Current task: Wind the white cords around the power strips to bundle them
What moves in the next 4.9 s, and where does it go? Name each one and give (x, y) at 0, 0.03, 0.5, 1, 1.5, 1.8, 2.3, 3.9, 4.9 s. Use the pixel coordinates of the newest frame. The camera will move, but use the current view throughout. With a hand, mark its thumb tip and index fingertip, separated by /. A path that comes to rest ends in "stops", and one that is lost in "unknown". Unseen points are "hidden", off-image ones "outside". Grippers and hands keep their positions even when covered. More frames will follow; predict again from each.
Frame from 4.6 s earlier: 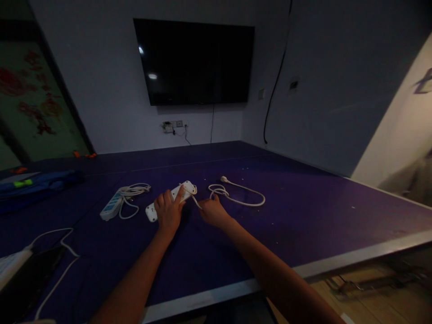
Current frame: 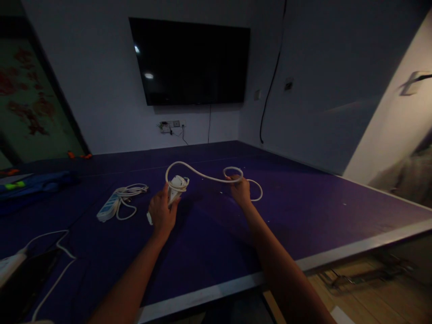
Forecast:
white power strip with cord: (169, 199) (170, 199) (189, 205) (186, 199) (201, 208) (203, 217) (199, 212) (186, 204) (184, 208)
left hand: (179, 198)/(167, 184) (180, 199)/(169, 184) (198, 212)/(193, 191) (189, 206)/(176, 187) (203, 219)/(197, 195) (211, 231)/(210, 205) (206, 225)/(207, 204) (195, 207)/(185, 188) (181, 193)/(189, 195)
right hand: (228, 179)/(226, 181) (229, 178)/(227, 180) (218, 193)/(224, 196) (228, 195)/(221, 192) (213, 185)/(210, 172) (212, 186)/(205, 177) (214, 188)/(206, 186) (203, 204)/(203, 201) (204, 191)/(204, 190)

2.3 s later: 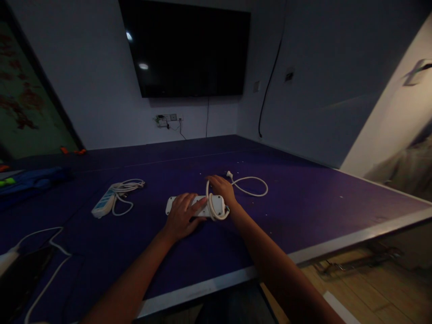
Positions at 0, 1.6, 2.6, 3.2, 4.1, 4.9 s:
white power strip with cord: (196, 207) (183, 199) (181, 203) (185, 194) (170, 201) (175, 203)
left hand: (203, 219)/(204, 198) (192, 202)/(182, 183) (178, 188)/(186, 190) (191, 192)/(179, 178) (186, 201)/(182, 184) (181, 209)/(190, 196)
right hand: (211, 183)/(204, 180) (200, 198)/(200, 195) (201, 186)/(201, 184) (201, 185)/(201, 185) (197, 198)/(197, 198) (194, 215)/(187, 190)

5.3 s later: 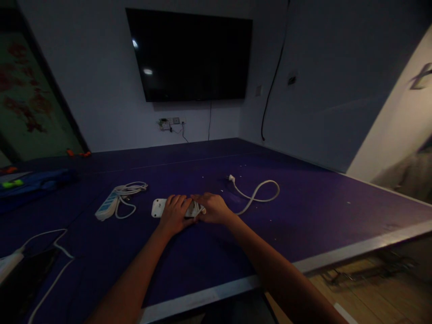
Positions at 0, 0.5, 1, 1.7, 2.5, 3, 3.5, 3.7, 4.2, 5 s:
white power strip with cord: (178, 209) (177, 209) (181, 211) (192, 217) (188, 214) (180, 203) (167, 201) (169, 203) (172, 206) (179, 213)
left hand: (198, 220)/(193, 201) (198, 219)/(189, 200) (201, 227)/(194, 204) (211, 240)/(206, 209) (206, 231)/(199, 202) (189, 202)/(178, 190) (179, 195)/(166, 188) (183, 198)/(168, 189) (181, 199)/(178, 189) (199, 223)/(192, 199)
right hand: (196, 220)/(190, 197) (200, 211)/(199, 195) (202, 202)/(205, 199) (205, 198)/(205, 202) (203, 194)/(204, 205) (195, 208)/(190, 204) (194, 207)/(194, 208) (191, 208)/(193, 208) (194, 202)/(197, 201) (195, 210)/(197, 199)

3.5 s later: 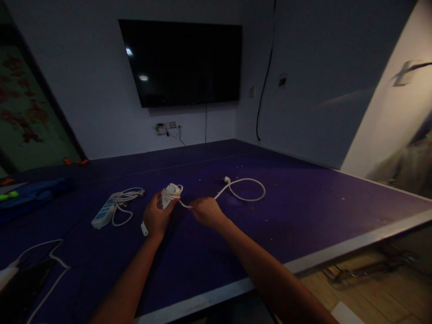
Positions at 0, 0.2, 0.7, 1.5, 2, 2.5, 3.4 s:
white power strip with cord: (163, 206) (165, 208) (169, 211) (176, 217) (186, 223) (188, 223) (190, 222)
left hand: (175, 199)/(162, 193) (179, 202)/(165, 194) (177, 203)/(174, 193) (196, 226)/(189, 203) (205, 245)/(199, 219) (208, 246)/(200, 215) (210, 243)/(200, 220)
right hand: (190, 211)/(191, 211) (188, 211)/(190, 212) (190, 206)/(193, 205) (192, 214)/(193, 202) (197, 213)/(195, 206) (198, 213)/(195, 206) (197, 205)/(196, 203)

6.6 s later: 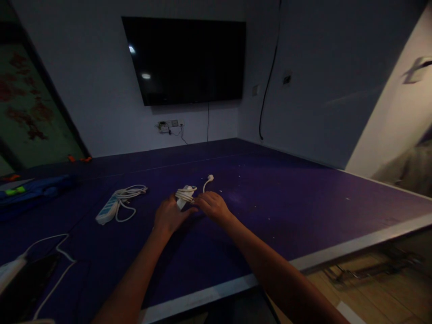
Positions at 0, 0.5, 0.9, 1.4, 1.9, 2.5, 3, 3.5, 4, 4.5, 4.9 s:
white power strip with cord: (178, 205) (175, 212) (171, 213) (179, 217) (188, 220) (190, 219) (192, 220) (193, 219) (193, 218) (190, 208) (172, 205)
left hand: (195, 208)/(177, 198) (194, 208)/(179, 204) (190, 207)/(175, 204) (201, 222)/(188, 209) (205, 232)/(200, 212) (209, 234)/(201, 208) (208, 238)/(204, 212) (209, 237)/(203, 214) (209, 234)/(201, 213) (202, 218)/(187, 201) (171, 190)/(166, 192)
right hand: (195, 204)/(194, 203) (192, 207)/(192, 208) (196, 211)/(199, 205) (197, 202)/(198, 198) (197, 208)/(197, 205) (201, 211)/(198, 204) (204, 204)/(207, 204) (200, 203)/(204, 204) (200, 200)/(203, 202) (197, 198)/(199, 205) (195, 198)/(194, 204)

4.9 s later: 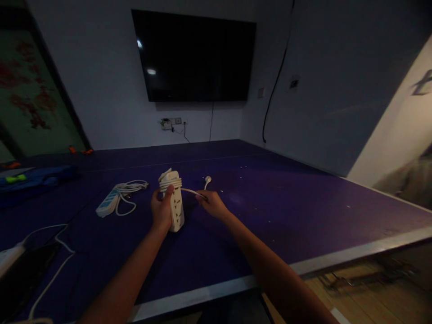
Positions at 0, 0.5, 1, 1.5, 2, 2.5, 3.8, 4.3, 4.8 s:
white power strip with cord: (173, 202) (176, 205) (178, 200) (181, 199) (182, 199) (171, 202) (188, 212) (186, 212) (193, 214)
left hand: (173, 187)/(168, 189) (182, 189)/(174, 193) (189, 193)/(178, 193) (186, 193)/(180, 194) (187, 199)/(179, 192) (180, 200)/(175, 193) (195, 222)/(199, 204) (196, 223)/(199, 202) (200, 227)/(205, 202)
right hand: (196, 197)/(195, 202) (199, 196)/(196, 194) (196, 201)/(193, 198) (197, 201)/(195, 198) (196, 201)/(193, 198) (198, 209)/(191, 203) (198, 209)/(203, 200) (207, 204)/(208, 203) (206, 199)/(209, 196)

